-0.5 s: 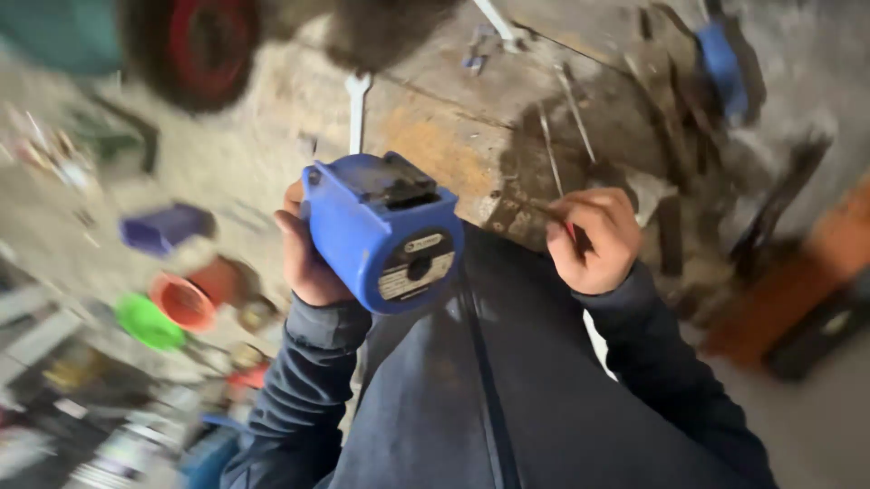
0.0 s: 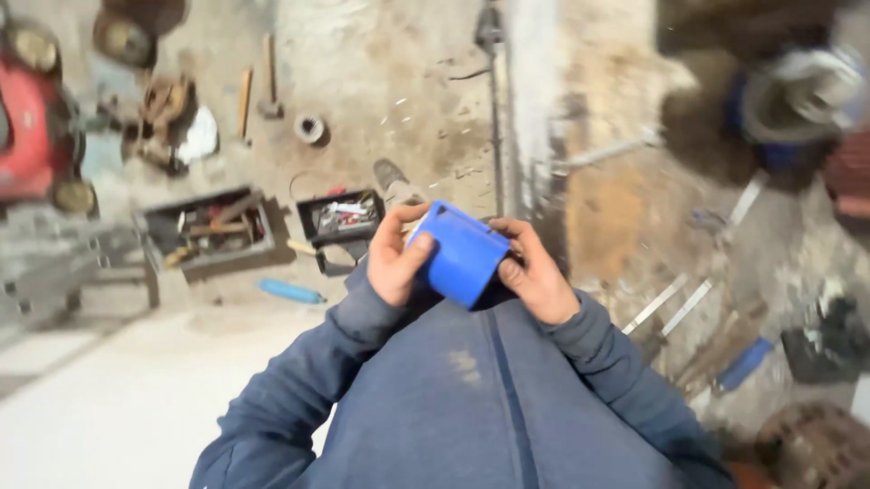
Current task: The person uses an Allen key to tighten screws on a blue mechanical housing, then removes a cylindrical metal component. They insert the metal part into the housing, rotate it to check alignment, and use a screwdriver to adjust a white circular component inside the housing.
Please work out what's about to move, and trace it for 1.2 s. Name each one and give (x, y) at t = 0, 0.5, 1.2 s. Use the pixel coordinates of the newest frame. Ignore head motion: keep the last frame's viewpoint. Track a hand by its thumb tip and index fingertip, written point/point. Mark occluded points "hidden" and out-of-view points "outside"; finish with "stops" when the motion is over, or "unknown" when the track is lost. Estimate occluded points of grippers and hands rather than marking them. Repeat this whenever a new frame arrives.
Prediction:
blue mechanical housing: (459, 254) (301, 276) (99, 153)
left hand: (428, 239)/(427, 210) (295, 313)/(237, 253) (90, 136)/(94, 96)
right hand: (498, 265)/(492, 225) (337, 261)/(323, 230) (128, 195)/(148, 165)

